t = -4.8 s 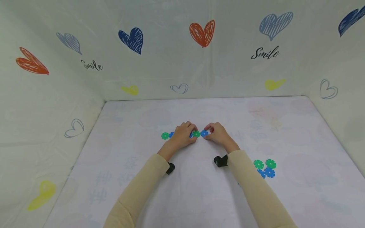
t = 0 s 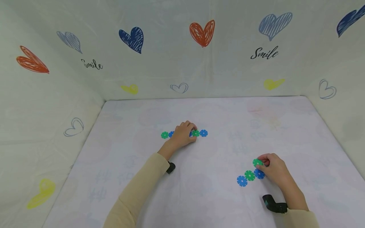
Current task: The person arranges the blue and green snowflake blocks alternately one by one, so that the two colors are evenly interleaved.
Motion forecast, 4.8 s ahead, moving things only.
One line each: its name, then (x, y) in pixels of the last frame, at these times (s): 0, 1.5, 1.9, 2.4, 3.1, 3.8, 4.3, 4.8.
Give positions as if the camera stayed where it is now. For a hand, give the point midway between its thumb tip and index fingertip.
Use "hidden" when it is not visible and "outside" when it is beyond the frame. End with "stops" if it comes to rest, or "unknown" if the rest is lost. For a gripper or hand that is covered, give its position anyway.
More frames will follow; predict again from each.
green snowflake block: (258, 163) (258, 163) (258, 163) (258, 163) (258, 163) (257, 162) (252, 158) (234, 145)
left hand: (195, 134) (203, 134) stops
right hand: (259, 165) (259, 165) (259, 165) (259, 165) (259, 165) (258, 164) (254, 157) (234, 144)

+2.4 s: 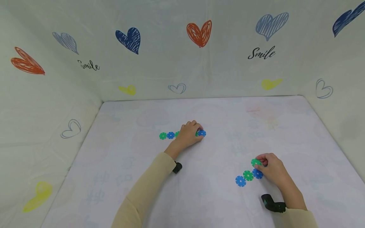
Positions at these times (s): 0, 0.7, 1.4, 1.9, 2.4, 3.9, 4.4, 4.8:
green snowflake block: (256, 163) (256, 163) (255, 162) (250, 158) (232, 145) (210, 131) stops
right hand: (257, 165) (257, 165) (257, 164) (252, 157) (232, 144) (210, 130) stops

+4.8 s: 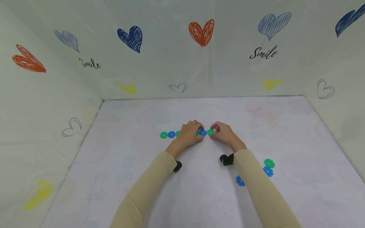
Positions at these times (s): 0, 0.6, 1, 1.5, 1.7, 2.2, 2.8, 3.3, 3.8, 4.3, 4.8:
right hand: (210, 132) (210, 133) (210, 133) (210, 133) (210, 133) (210, 133) (215, 133) (224, 139) (233, 152) (238, 167) (240, 176)

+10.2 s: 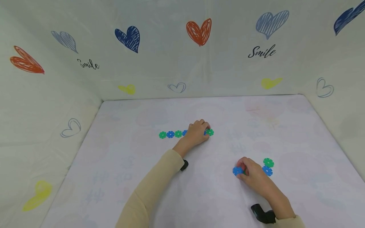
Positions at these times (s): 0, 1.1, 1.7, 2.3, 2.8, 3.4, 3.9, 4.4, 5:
blue snowflake block: (237, 170) (224, 138) (220, 132) stops
right hand: (237, 173) (225, 138) (220, 131) stops

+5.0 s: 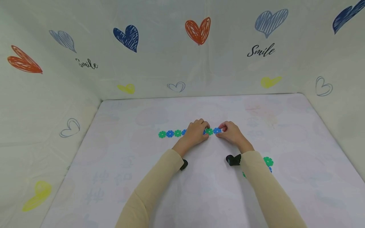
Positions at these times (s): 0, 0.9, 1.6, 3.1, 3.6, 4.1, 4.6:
right hand: (218, 132) (219, 132) (227, 135) (270, 156) (270, 161) stops

